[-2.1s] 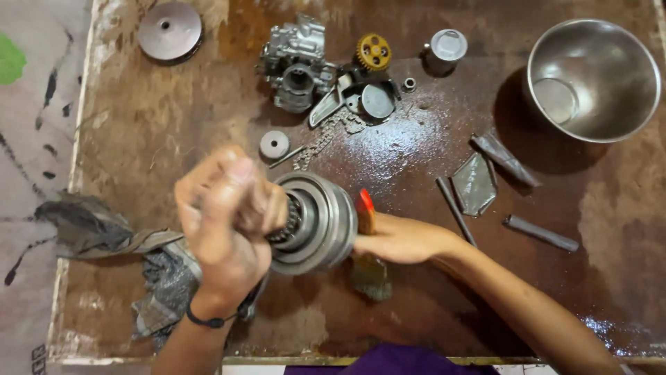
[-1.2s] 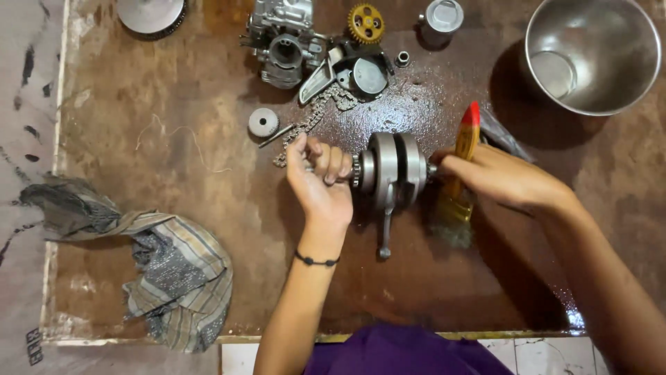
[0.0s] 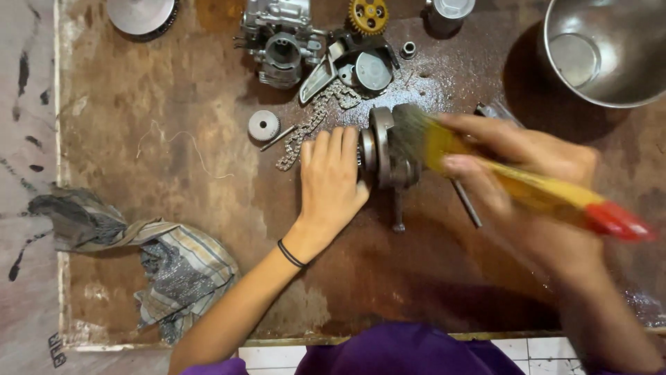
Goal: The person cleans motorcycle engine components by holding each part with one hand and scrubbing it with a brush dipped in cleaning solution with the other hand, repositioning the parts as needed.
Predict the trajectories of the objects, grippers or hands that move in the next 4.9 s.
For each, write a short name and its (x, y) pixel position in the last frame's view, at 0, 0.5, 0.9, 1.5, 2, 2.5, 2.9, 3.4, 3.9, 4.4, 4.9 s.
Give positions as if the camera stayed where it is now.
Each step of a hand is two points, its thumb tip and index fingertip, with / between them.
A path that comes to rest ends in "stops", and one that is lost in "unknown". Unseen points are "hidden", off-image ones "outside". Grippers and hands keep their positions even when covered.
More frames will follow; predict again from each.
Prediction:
yellow paintbrush with red tip: (515, 179) (560, 182) outside (493, 184) (505, 148) (486, 134) (482, 62) (433, 92) (468, 89) (459, 98) (420, 92)
left hand: (356, 180)/(352, 133) (352, 172)/(367, 115) (380, 199)/(381, 92) (400, 195)/(382, 101) (400, 198)/(389, 100) (395, 192)/(383, 97) (406, 198)/(381, 102) (398, 196)/(378, 106) (403, 190)/(379, 94) (396, 194)/(386, 98) (402, 192)/(376, 103)
right hand: (475, 140)/(461, 125) (514, 149)/(497, 138) outside (465, 153)/(450, 135) (450, 141)/(433, 135) (437, 110)/(426, 119) (464, 40)/(444, 94) (383, 92)/(397, 136) (432, 60)/(431, 113) (422, 78)/(439, 128) (387, 71)/(401, 116)

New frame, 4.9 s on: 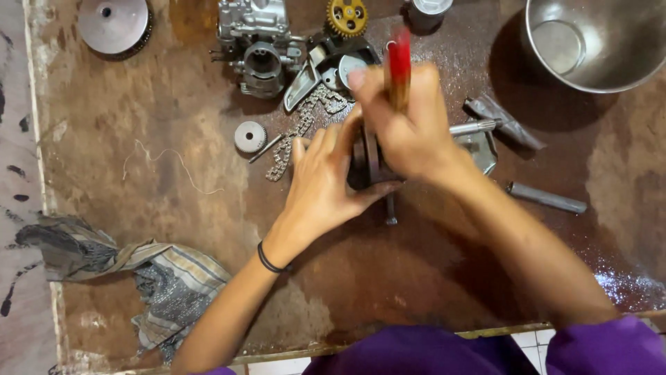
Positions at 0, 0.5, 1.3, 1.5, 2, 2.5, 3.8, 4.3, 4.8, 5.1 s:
steel crankshaft with connecting rod: (375, 158) (371, 154) (376, 143) (375, 148) (375, 143) (367, 133) (363, 146) (368, 128) (366, 134) (357, 135)
yellow paintbrush with red tip: (398, 94) (434, 83) (480, 83) (455, 117) (461, 61) (414, 118) (416, 128) (428, 136) (444, 121) (408, 143)
left hand: (393, 194)/(357, 107) (390, 193)/(358, 99) (387, 195)/(363, 99) (396, 201)/(342, 89) (395, 188)/(349, 113) (382, 181)/(350, 106) (389, 173)/(346, 113) (385, 170)/(349, 104) (387, 175)/(348, 107) (392, 173)/(345, 109)
right hand: (360, 76)/(381, 120) (378, 86)/(405, 127) (429, 76)/(444, 132) (417, 93)/(437, 139) (412, 53)/(425, 106) (379, 100)/(401, 139) (379, 83)/(396, 129) (370, 141)/(395, 164) (393, 102)/(412, 145) (381, 102)/(409, 135)

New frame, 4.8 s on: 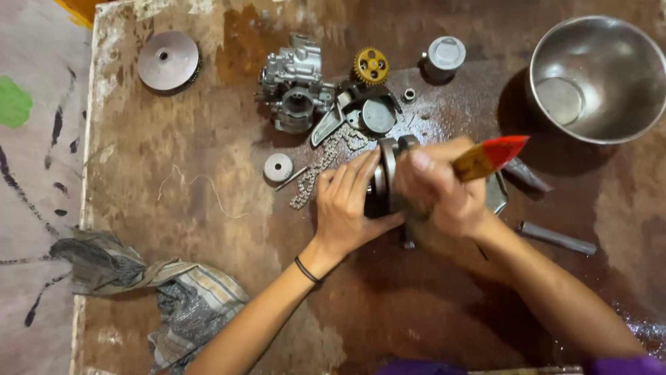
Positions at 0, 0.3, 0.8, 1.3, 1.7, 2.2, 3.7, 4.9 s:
steel crankshaft with connecting rod: (389, 175) (381, 175) (392, 178) (394, 172) (397, 175) (402, 174) stops
yellow paintbrush with red tip: (463, 169) (430, 185) (460, 137) (469, 190) (540, 168) (492, 176) (521, 148) (494, 175)
right hand: (419, 150)/(434, 188) (408, 149)/(431, 178) (409, 145)/(430, 180) (418, 179)/(433, 206) (471, 173)/(488, 202) (475, 141)/(474, 172) (491, 140)/(484, 176) (457, 163)/(469, 201)

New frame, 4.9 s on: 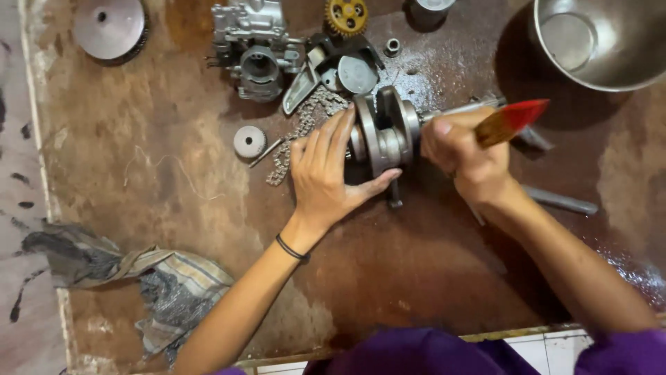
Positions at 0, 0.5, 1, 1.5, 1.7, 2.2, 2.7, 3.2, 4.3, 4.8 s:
steel crankshaft with connecting rod: (384, 132) (381, 130) (378, 136) (376, 150) (374, 153) (381, 130) (373, 145) (379, 128) (367, 142) (379, 134)
yellow paintbrush with red tip: (486, 133) (513, 133) (553, 141) (413, 71) (448, 86) (418, 153) (401, 80) (426, 167) (420, 96) (442, 172)
right hand: (443, 121)/(458, 165) (469, 116)/(471, 158) (484, 112)/(488, 167) (367, 56)/(392, 102) (389, 85)/(412, 133) (384, 147)/(412, 185) (369, 55)/(394, 97) (383, 156)/(409, 177) (385, 77)/(428, 117) (419, 170)/(405, 143)

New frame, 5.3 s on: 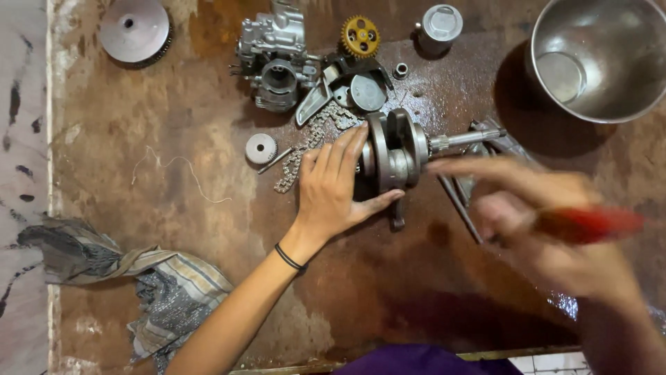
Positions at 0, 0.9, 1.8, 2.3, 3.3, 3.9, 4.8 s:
yellow paintbrush with red tip: (546, 225) (442, 98) (479, 147) (487, 168) (485, 96) (431, 170) (523, 159)
left hand: (399, 194)/(360, 125) (402, 192)/(364, 119) (394, 187)/(359, 115) (395, 188)/(359, 117) (398, 191)/(363, 119) (400, 186)/(362, 115) (398, 185)/(369, 100)
right hand: (454, 225)/(432, 168) (429, 74)/(411, 112) (415, 161)/(415, 115) (428, 177)/(421, 149) (422, 102)/(423, 99) (399, 156)/(407, 141) (450, 133)/(462, 110)

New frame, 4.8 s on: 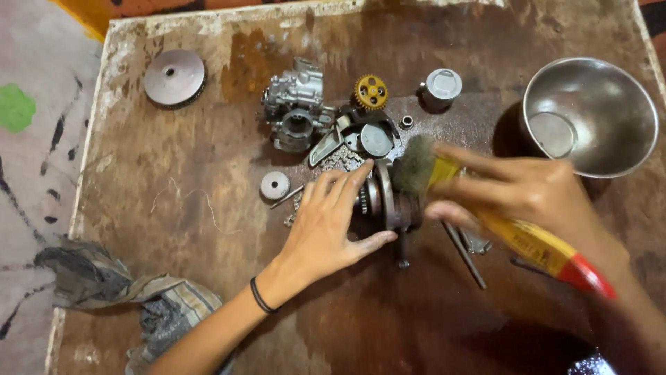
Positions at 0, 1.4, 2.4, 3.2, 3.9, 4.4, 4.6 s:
steel crankshaft with connecting rod: (395, 200) (381, 196) (389, 193) (389, 196) (386, 205) (383, 201) (383, 196)
yellow paintbrush with red tip: (502, 222) (421, 195) (524, 217) (460, 171) (408, 178) (423, 188) (446, 134)
right hand: (437, 195)/(448, 176) (386, 197)/(401, 188) (454, 192)/(467, 183) (402, 159)/(416, 152) (369, 171)/(388, 154) (376, 193)/(403, 181) (393, 153)/(408, 162)

